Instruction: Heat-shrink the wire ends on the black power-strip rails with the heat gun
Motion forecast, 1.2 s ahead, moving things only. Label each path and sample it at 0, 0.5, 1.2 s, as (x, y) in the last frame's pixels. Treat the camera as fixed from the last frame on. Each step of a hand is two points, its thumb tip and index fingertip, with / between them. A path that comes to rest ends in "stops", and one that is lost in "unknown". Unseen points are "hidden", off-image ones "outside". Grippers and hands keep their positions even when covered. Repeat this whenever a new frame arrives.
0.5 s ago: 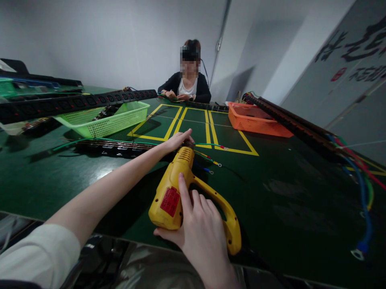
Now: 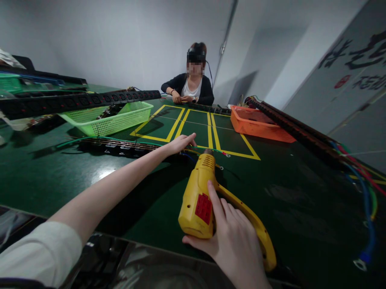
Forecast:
yellow heat gun: (201, 197) (216, 201) (191, 196)
right hand: (183, 237)/(212, 183) (200, 235)/(231, 187) (171, 230)/(202, 178)

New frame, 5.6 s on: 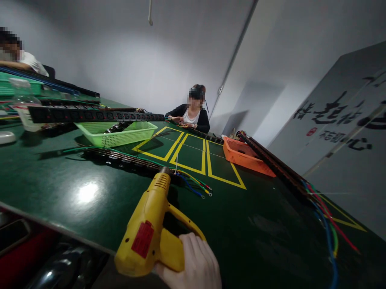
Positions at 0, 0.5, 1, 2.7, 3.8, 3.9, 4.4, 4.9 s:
yellow heat gun: (150, 225) (125, 227) (130, 215) stops
black power-strip rail with wires: (133, 162) (133, 162) (144, 166) (249, 154) stops
right hand: (153, 259)/(176, 244) (138, 260)/(156, 237) (176, 178)/(180, 169) (259, 160)/(259, 161) (267, 170)/(270, 170) (270, 176)/(275, 175) (245, 193)/(245, 185) (219, 209)/(213, 196)

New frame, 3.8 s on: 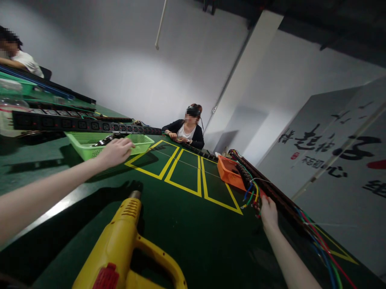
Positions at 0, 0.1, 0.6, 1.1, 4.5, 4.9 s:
yellow heat gun: (118, 253) (118, 253) (118, 253) (118, 253) outside outside
black power-strip rail with wires: (90, 125) (88, 125) (94, 125) (99, 129) (99, 178) (105, 180)
left hand: (131, 150)/(133, 148) (119, 133)/(118, 126) (92, 133)/(79, 120) (93, 136)/(85, 122) (172, 201)/(175, 192) (185, 211)/(192, 199)
right hand: (262, 195)/(264, 195) (265, 201)/(269, 200) (244, 222)/(243, 212) (218, 242)/(211, 226) outside outside/(226, 288)

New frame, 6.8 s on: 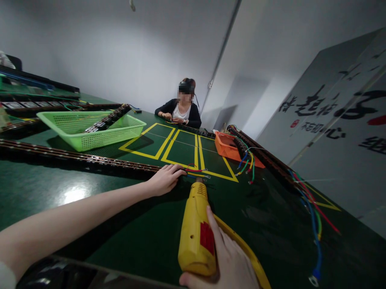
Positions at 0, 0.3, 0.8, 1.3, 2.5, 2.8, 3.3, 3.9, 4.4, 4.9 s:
yellow heat gun: (198, 228) (186, 226) (185, 229) (212, 230) (191, 235) (204, 235) (183, 237) (196, 236) (206, 238) (178, 237)
black power-strip rail with wires: (87, 161) (90, 161) (85, 162) (93, 163) (97, 164) stops
left hand: (176, 179)/(186, 175) (177, 179)/(186, 174) (183, 179)/(184, 174) (184, 175)/(185, 172) (182, 177)/(185, 173) stops
right hand: (185, 274)/(211, 208) (170, 274)/(200, 207) (167, 288)/(197, 208) (201, 274)/(224, 213) outside/(207, 214) outside/(220, 219) (181, 257)/(201, 219) outside/(211, 217) outside/(224, 223) (164, 269)/(196, 216)

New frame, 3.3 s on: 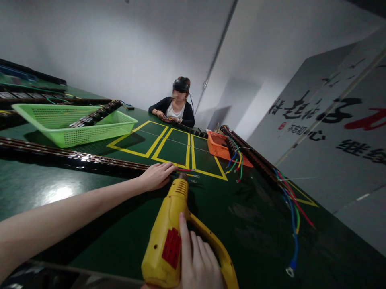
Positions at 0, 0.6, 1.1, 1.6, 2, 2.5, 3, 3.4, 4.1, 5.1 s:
yellow heat gun: (168, 234) (181, 232) (191, 234) (163, 234) (173, 232) (194, 231) (174, 229) (166, 231) (195, 234) (162, 231)
right hand: (165, 253)/(186, 215) outside/(197, 214) (170, 285)/(209, 219) (146, 266)/(182, 213) outside/(191, 213) (172, 284)/(210, 214) (148, 272)/(193, 210) (140, 281)/(185, 211) (179, 285)/(214, 219) (135, 267)/(182, 212)

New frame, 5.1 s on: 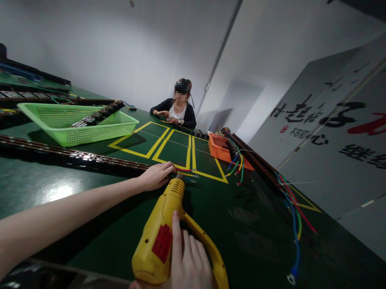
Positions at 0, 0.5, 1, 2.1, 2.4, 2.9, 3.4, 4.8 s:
yellow heat gun: (160, 233) (183, 231) (191, 228) (180, 232) (189, 231) (170, 227) (166, 228) (163, 233)
right hand: (133, 269)/(181, 214) (160, 282)/(200, 212) (169, 266)/(207, 215) (156, 287)/(198, 214) (169, 278)/(205, 215) (142, 274)/(189, 212) (137, 279)/(185, 212) (137, 281)/(184, 214)

